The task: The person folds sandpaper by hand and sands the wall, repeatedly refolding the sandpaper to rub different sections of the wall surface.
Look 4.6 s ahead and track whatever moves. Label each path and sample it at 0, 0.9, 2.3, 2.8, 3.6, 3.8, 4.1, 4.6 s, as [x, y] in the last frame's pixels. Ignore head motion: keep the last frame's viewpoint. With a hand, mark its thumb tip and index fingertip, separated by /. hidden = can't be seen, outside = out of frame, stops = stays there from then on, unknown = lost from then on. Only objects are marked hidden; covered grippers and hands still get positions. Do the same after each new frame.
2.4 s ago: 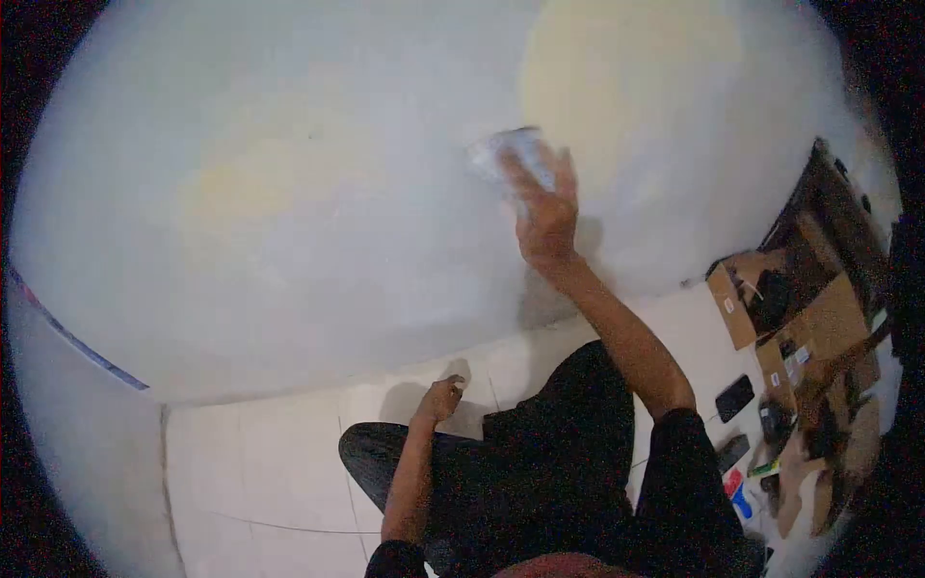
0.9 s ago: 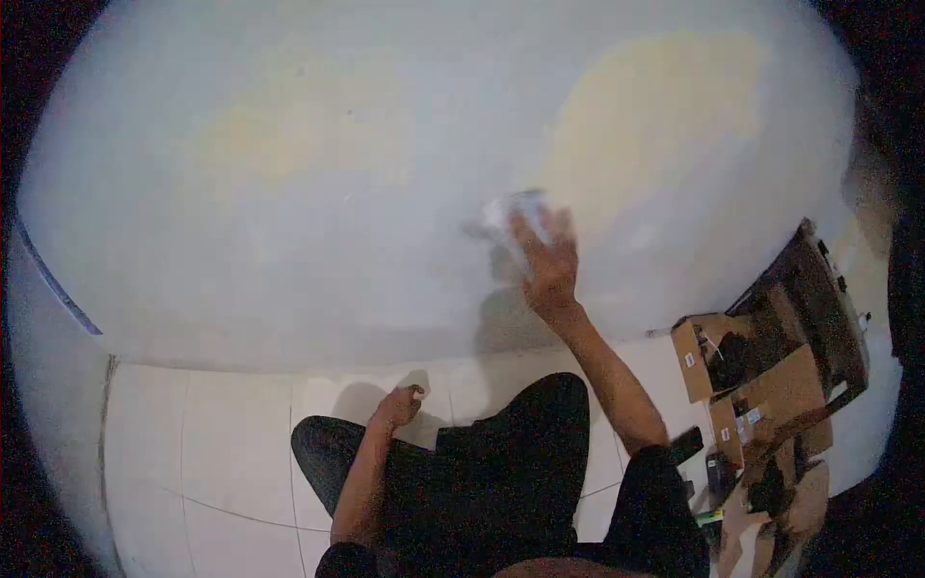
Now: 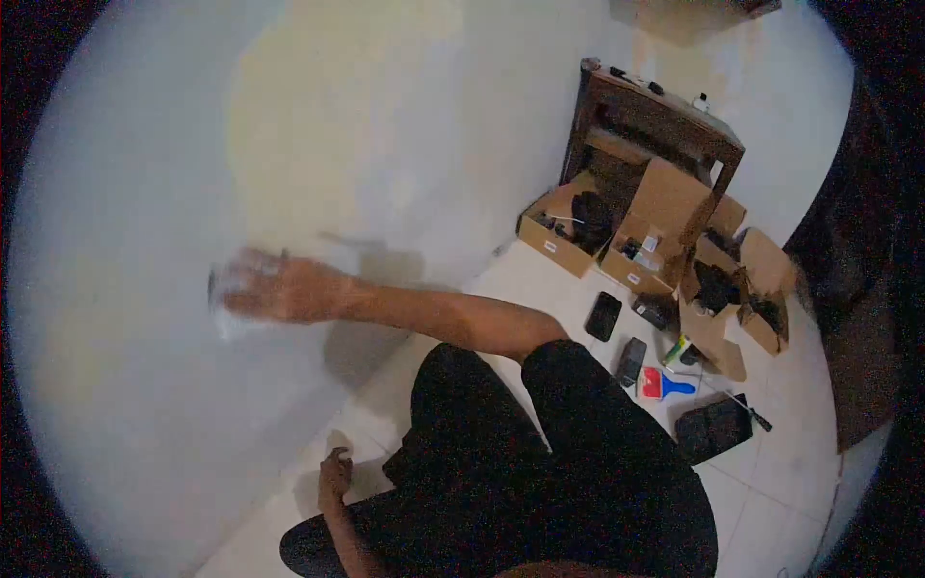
maroon sandpaper with white printed backing: [231, 296] [247, 298] [246, 251] [243, 300] [224, 350] [220, 370] [329, 452] [363, 479]
left hand: [348, 458]/[345, 448] [347, 449]/[344, 445] [355, 460]/[347, 448] [356, 458]/[350, 447] [354, 487]/[349, 475] [344, 500]/[338, 487] [350, 488]/[339, 468] [341, 488]/[336, 477]
right hand: [260, 280]/[233, 276] [263, 304]/[231, 295] [267, 266]/[234, 263] [267, 301]/[236, 302] [251, 332]/[215, 332] [262, 375]/[226, 371] [337, 466]/[316, 450] [384, 468]/[361, 453]

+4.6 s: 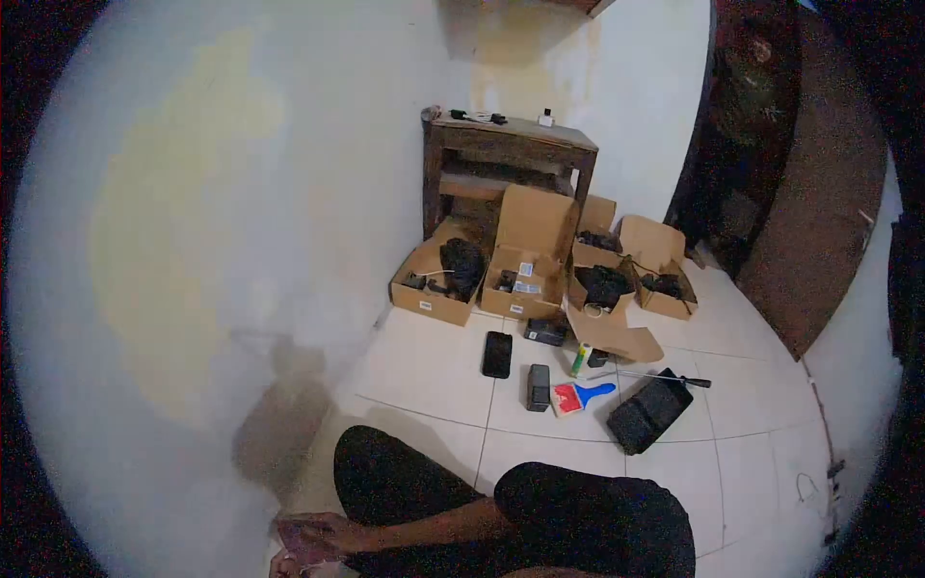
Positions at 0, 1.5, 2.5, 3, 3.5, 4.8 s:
maroon sandpaper with white printed backing: [301, 540] [334, 543] [254, 530] [260, 537] [266, 543] [84, 412]
left hand: [286, 553]/[280, 546] [305, 546]/[300, 544] [243, 551]/[249, 537] [262, 540]/[255, 529] [248, 560]/[242, 543] [246, 572]/[244, 560]
right hand: [312, 526]/[290, 518] [326, 539]/[324, 534] [245, 516]/[227, 501] [269, 533]/[265, 538] [268, 544]/[267, 550] [92, 433]/[74, 416]

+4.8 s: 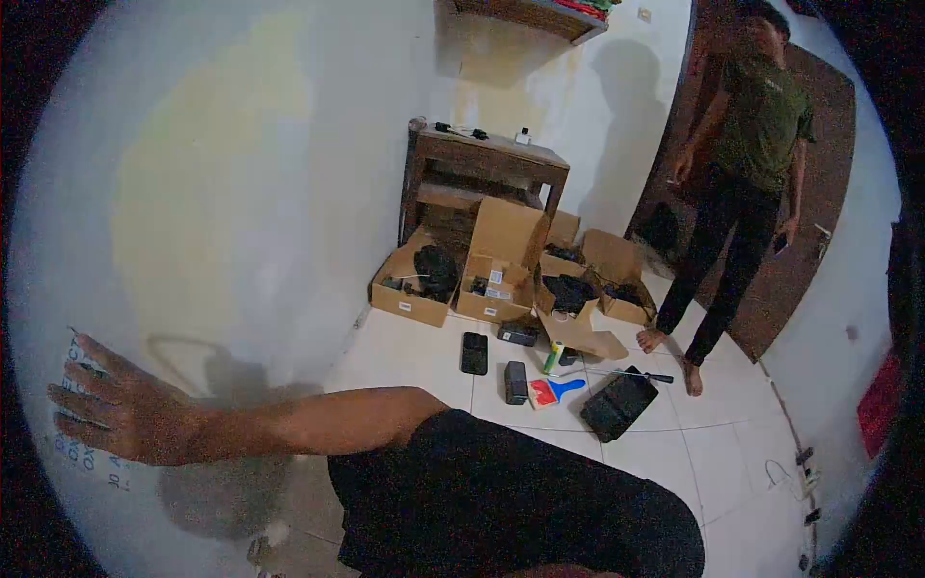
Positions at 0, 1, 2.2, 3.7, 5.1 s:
maroon sandpaper with white printed backing: [90, 412] [95, 389] [235, 504] [282, 524] [116, 454]
left hand: outside/[264, 573] [279, 576]/[263, 566] [261, 548]/[254, 544] [259, 524]/[247, 515] outside/[275, 572]
right hand: [100, 437]/[76, 416] [101, 426]/[66, 398] [248, 504]/[224, 497] [269, 522]/[249, 506] [144, 449]/[118, 492]

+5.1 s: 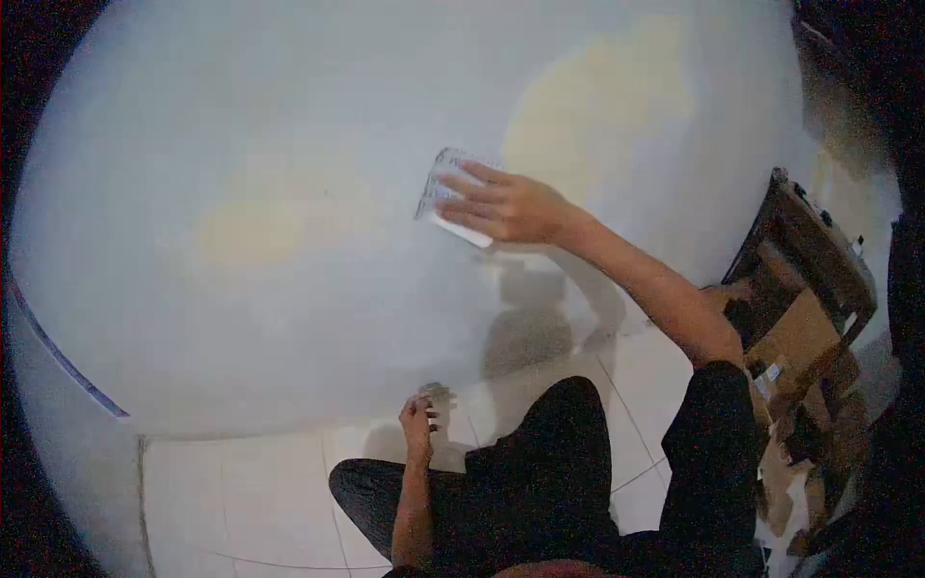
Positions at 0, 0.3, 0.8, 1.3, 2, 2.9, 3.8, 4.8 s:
maroon sandpaper with white printed backing: [460, 197] [405, 319] [481, 387] [482, 396] [439, 398] [440, 384] [427, 398] [430, 391]
left hand: [422, 395]/[428, 393] [399, 408]/[404, 405] [447, 388]/[457, 389] [455, 391]/[445, 383] [451, 388]/[450, 386] [437, 380]/[439, 380] [421, 395]/[421, 397] [426, 385]/[427, 386]
right hand: [481, 217]/[436, 210] [424, 331]/[396, 323] [485, 371]/[479, 367] [486, 394]/[480, 388] [463, 415]/[460, 418] [468, 380]/[470, 379] [459, 392]/[461, 386] [460, 384]/[464, 380]

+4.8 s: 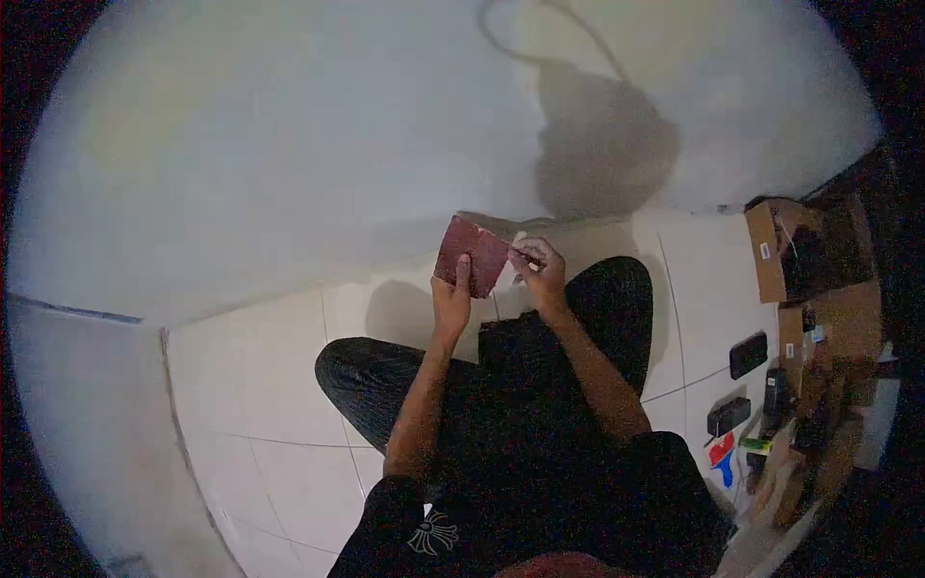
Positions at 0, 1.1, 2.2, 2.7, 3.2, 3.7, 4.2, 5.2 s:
maroon sandpaper with white printed backing: [473, 254] [470, 260] [501, 286] [487, 275] [491, 278] [490, 278] [512, 253] [509, 262]
left hand: [467, 251]/[469, 248] [462, 248]/[465, 246] [470, 235]/[481, 249] [441, 236]/[452, 251] [464, 224]/[494, 231] [450, 222]/[482, 212] [514, 240]/[508, 225] [506, 231]/[505, 230]
right hand: [510, 249]/[517, 242] [513, 253]/[509, 242] [508, 258]/[503, 248] [494, 269]/[494, 272] [495, 277]/[495, 263] [489, 275]/[481, 264] [512, 251]/[520, 246] [508, 259]/[512, 252]

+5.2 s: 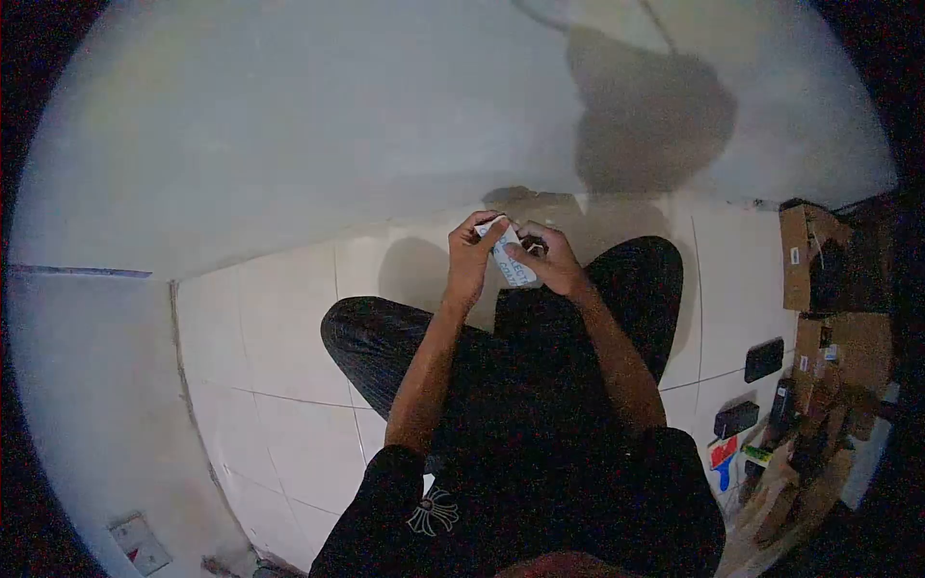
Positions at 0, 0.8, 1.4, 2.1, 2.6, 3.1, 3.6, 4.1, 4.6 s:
maroon sandpaper with white printed backing: [507, 251] [511, 248] [532, 229] [533, 229] stops
left hand: [505, 219]/[505, 217] [502, 215]/[507, 215] [502, 210]/[504, 210] [504, 212]/[507, 211] [501, 212]/[503, 209] [500, 211]/[502, 208] [506, 207]/[506, 205] [519, 210]/[517, 210] [525, 212]/[536, 213]
right hand: [507, 248]/[513, 239] [519, 264]/[521, 243] [551, 221]/[550, 218] [556, 219]/[553, 218] [558, 218]/[554, 219] [561, 217]/[559, 222] [548, 223]/[550, 215] [544, 224]/[546, 227] [547, 224]/[545, 227]

